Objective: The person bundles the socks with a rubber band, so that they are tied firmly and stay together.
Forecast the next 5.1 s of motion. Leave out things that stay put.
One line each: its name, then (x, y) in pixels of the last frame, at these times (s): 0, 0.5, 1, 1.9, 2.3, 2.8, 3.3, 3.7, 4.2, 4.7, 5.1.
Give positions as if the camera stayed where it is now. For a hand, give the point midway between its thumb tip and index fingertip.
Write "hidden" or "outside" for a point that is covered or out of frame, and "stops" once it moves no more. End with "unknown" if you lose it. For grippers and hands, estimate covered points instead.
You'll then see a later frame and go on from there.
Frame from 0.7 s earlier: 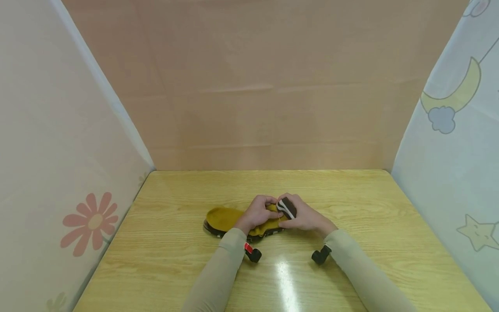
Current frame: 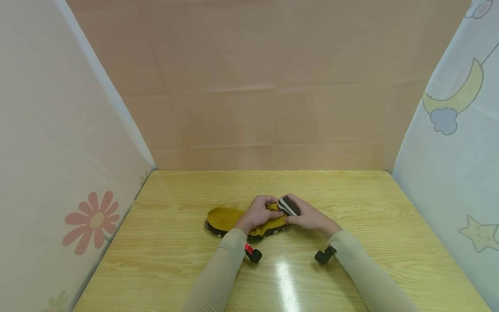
right hand: (285, 213) (296, 205) (299, 207) (296, 209) (294, 204) (291, 203) (287, 209) (285, 214) (295, 219) (301, 228) (295, 224)

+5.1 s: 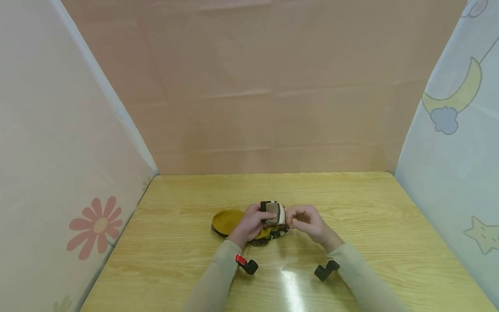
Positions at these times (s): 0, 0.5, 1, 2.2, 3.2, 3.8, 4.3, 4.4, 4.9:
left hand: (281, 214) (281, 213) (282, 213) (283, 207) (290, 215) (279, 208) (265, 229) (261, 232) (252, 227)
right hand: (294, 226) (292, 202) (286, 204) (288, 209) (292, 217) (295, 216) (300, 216) (300, 215) (305, 210)

